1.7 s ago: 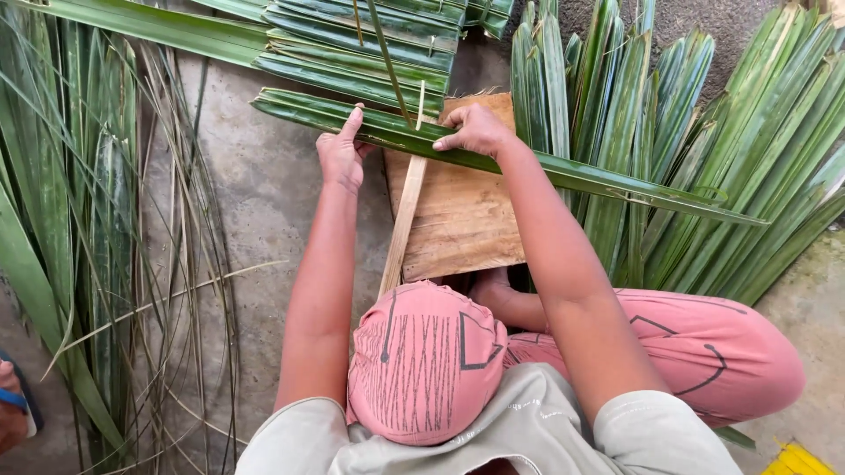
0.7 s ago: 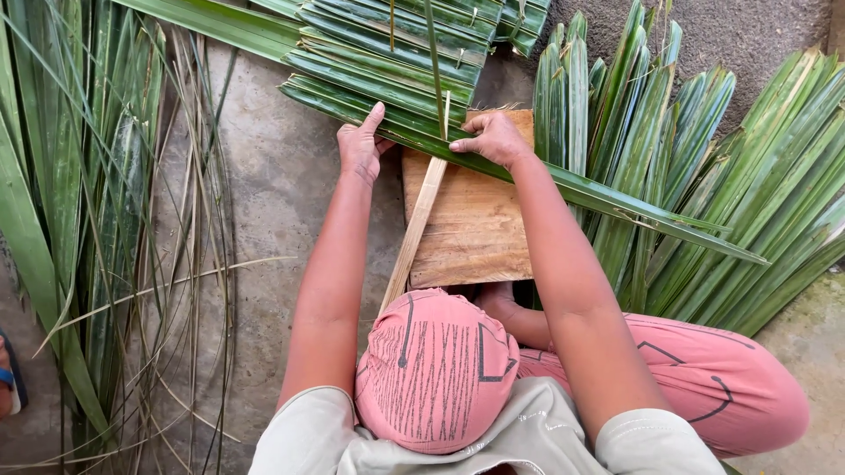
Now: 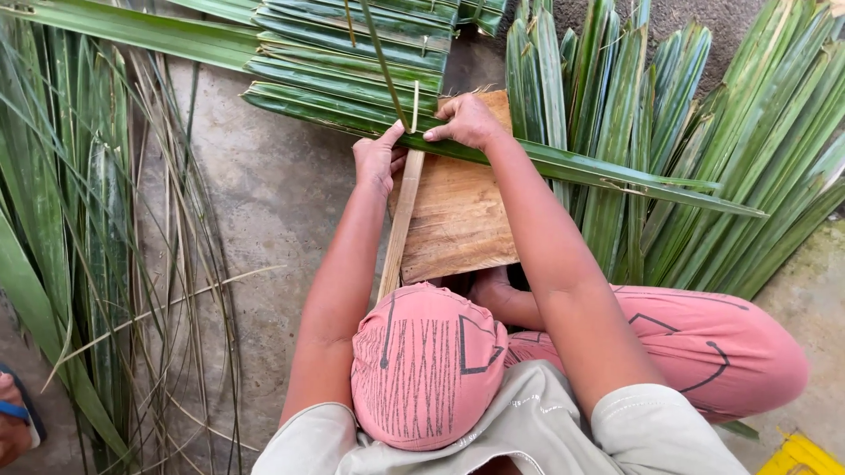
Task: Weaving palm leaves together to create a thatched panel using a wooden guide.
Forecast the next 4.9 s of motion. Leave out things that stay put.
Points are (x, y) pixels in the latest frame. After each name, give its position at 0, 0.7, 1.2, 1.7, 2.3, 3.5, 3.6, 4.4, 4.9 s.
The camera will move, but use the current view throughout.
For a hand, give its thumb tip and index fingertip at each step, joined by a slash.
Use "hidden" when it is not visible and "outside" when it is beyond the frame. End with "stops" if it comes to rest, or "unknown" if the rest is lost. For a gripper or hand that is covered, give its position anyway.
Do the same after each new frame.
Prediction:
long green palm leaf with torn patch: (462, 145) (493, 150) (506, 160) (500, 155) (491, 140) (313, 101) (315, 101) (326, 91) (330, 87)
left hand: (403, 119)/(389, 132) (403, 121)/(390, 135) (403, 120)/(391, 135) (404, 117)/(391, 133) (363, 136)/(404, 132) (394, 92)/(387, 123) (393, 92)/(387, 121) (393, 93)/(390, 122) (409, 84)/(394, 113)
right hand: (428, 140)/(434, 126) (444, 139)/(451, 128) (428, 141)/(452, 128) (418, 123)/(427, 120) (407, 115)/(416, 114) (423, 107)/(427, 110) (423, 109)/(423, 115) (425, 127)/(417, 131) (430, 113)/(421, 117)

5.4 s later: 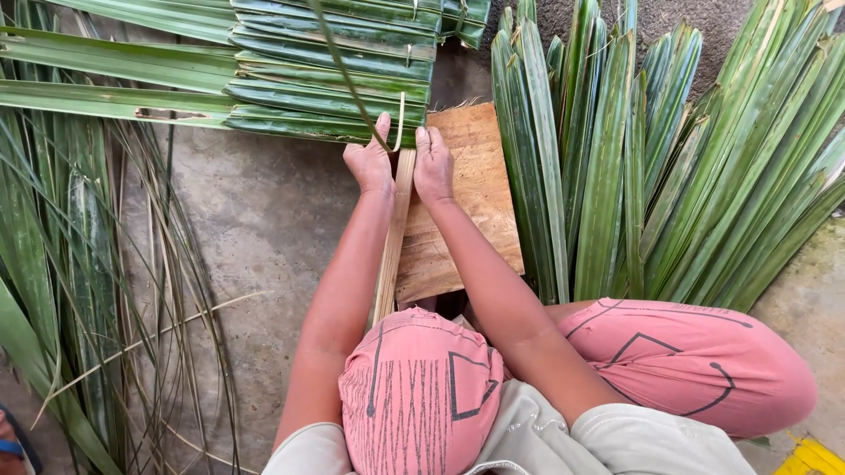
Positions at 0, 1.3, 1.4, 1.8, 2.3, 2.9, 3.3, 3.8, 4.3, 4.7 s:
glossy dark green palm leaf: hidden hidden hidden hidden (613, 160) (613, 173) (639, 162) (471, 194) (429, 172) (435, 180)
thatched palm leaf panel: (333, 59) (329, 52) (334, 50) (327, 25) (327, 28) (316, 93) stops
long pale wooden slat: (395, 231) (390, 229) (394, 233) (393, 235) (392, 234) (382, 274) stops
left hand: (391, 113)/(379, 130) (384, 100)/(372, 119) (383, 100)/(374, 115) (375, 104)/(356, 112) (366, 103)/(352, 125) (336, 176)/(333, 170) (361, 191)/(360, 178) (395, 197)/(385, 188) (330, 141)/(322, 153) (334, 144)/(326, 154)
right hand: (420, 127)/(410, 133) (401, 108)/(408, 113) (400, 111)/(408, 117) (403, 113)/(413, 124) (598, 165)/(609, 160) (597, 179)/(610, 183) (635, 177)/(638, 163) (445, 206)/(441, 193) (411, 200)/(424, 168) (409, 199)/(412, 170)

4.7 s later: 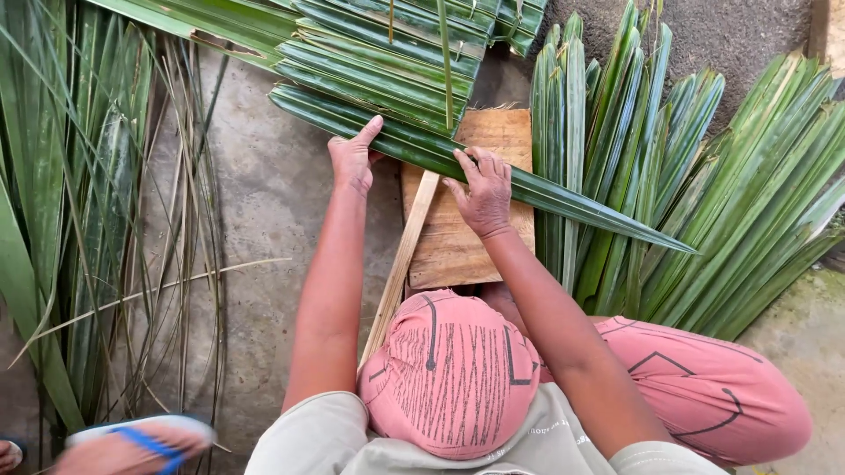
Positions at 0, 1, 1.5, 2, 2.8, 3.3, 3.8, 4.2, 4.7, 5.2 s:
glossy dark green palm leaf: (469, 166) (472, 167) (473, 164) (475, 164) (475, 162) (478, 163) (497, 164) (497, 160) (463, 151) (355, 113)
left hand: (379, 114)/(366, 123) (427, 138)/(412, 147) (423, 138)/(409, 147) (421, 139)/(410, 147) (415, 134)/(404, 143) (420, 133)/(407, 142) (426, 129)/(410, 140) (431, 133)/(427, 143) (346, 146)/(393, 125) (399, 117)/(406, 126)
right hand: (442, 179)/(454, 151) (444, 179)/(454, 149) (447, 179)/(459, 150) (453, 168)/(464, 151) (450, 159)/(463, 145) (453, 157)/(468, 148) (442, 143)/(457, 139) (453, 138)/(453, 134) (441, 138)/(443, 137) (445, 138)/(446, 129)

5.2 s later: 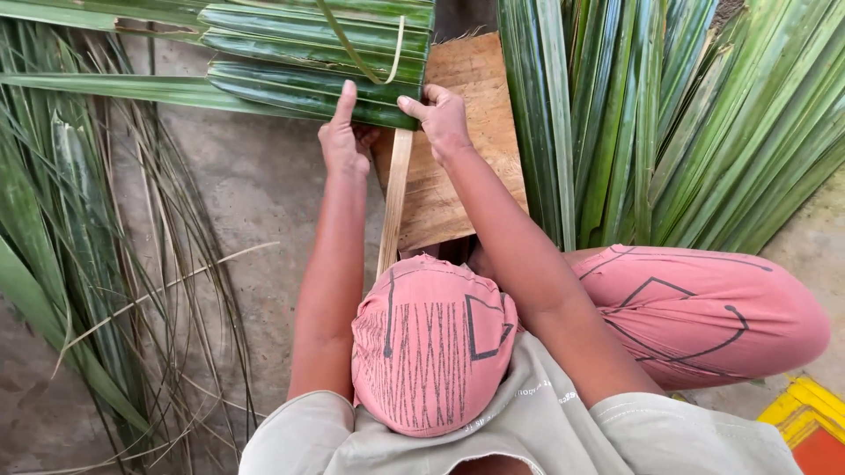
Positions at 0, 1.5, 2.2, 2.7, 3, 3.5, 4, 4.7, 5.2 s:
glossy dark green palm leaf: (297, 95) (293, 92) (277, 95) (277, 93) (269, 91) (271, 89) (274, 92) (271, 89) (267, 86)
thatched palm leaf panel: (319, 33) (314, 28) (297, 36) (296, 31) (287, 32) (288, 35) (294, 33) (287, 37) (277, 29)
long pale wooden slat: (395, 201) (395, 199) (388, 205) (391, 192) (391, 168) (387, 178) (393, 176) (391, 166) (390, 147)
thin flexible stitching strip: (339, 33) (339, 33) (339, 33) outside outside outside (316, 1) outside outside
left hand: (346, 89)/(360, 96) (352, 76)/(352, 92) (359, 69)/(351, 93) (366, 64)/(354, 89) (364, 66)/(350, 83) (348, 62)/(340, 76) (366, 67)/(352, 82) (357, 73)/(352, 75) (353, 70)/(349, 75)
right hand: (405, 102)/(405, 91) (417, 83)/(421, 80) (387, 67)/(396, 58) (386, 56)/(396, 54) (376, 56)/(388, 57) (384, 63)/(395, 54) (381, 67)/(395, 59) outside outside

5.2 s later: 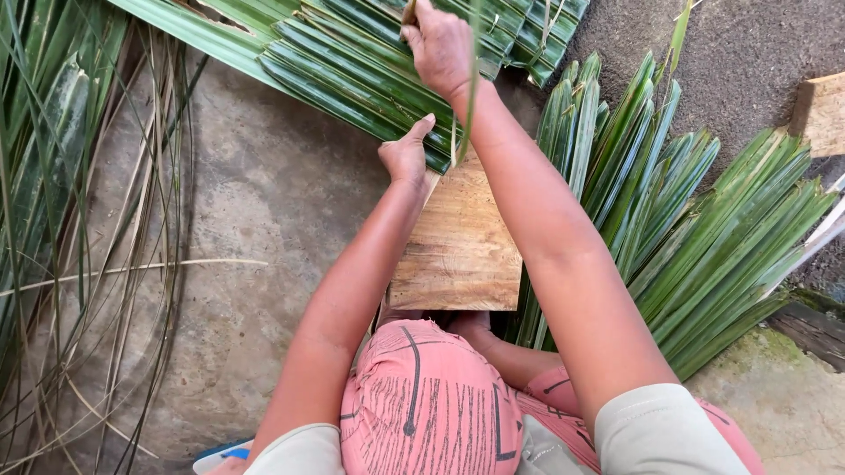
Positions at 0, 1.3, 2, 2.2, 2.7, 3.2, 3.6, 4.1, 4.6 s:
long pale wooden slat: (425, 195) (401, 244) stops
thin flexible stitching strip: (473, 59) (559, 208) (563, 186) (582, 179) (487, 179) (495, 174) (372, 104) (317, 77) (317, 77)
right hand: (407, 30)/(405, 24) (462, 118)/(463, 114) (466, 117)/(467, 113) (466, 118)/(466, 114) (462, 115)/(462, 110) (467, 117)/(465, 110) (456, 113)/(456, 107) (480, 122)/(487, 120) (449, 126)/(448, 125)

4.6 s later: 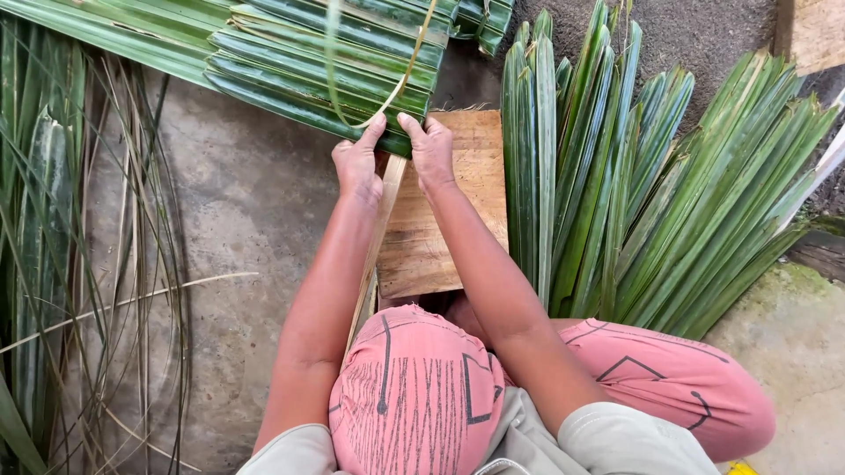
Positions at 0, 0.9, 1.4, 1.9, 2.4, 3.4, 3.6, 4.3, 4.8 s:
glossy dark green palm leaf: (297, 106) (287, 98) (288, 100) (285, 101) (289, 106) (294, 110) (288, 112) (282, 104) (278, 116)
thatched palm leaf panel: (333, 63) (328, 55) (329, 58) (328, 61) (333, 59) (335, 52) (334, 54) (341, 24) (327, 33)
long pale wooden slat: (376, 235) (371, 230) (372, 231) (372, 231) (374, 229) (377, 229) (377, 230) (382, 211) (365, 238)
thin flexible stitching strip: (331, 59) (313, 75) (318, 85) (296, 64) (329, 69) (378, 92) (385, 112) (327, 146) (363, 207)
left hand: (385, 112)/(372, 126) (380, 101)/(359, 116) (378, 102)/(361, 119) (378, 102)/(359, 119) (380, 110)/(363, 122) (375, 121)/(361, 137) (374, 121)/(363, 138) (381, 114)/(369, 131) (343, 118)/(336, 136)
right hand: (402, 113)/(404, 113) (390, 120)/(394, 107) (403, 98)/(392, 109) (401, 103)/(391, 111) (400, 111)/(389, 118) (424, 128)/(419, 128) (390, 140)/(394, 124) (340, 209)/(341, 204) outside

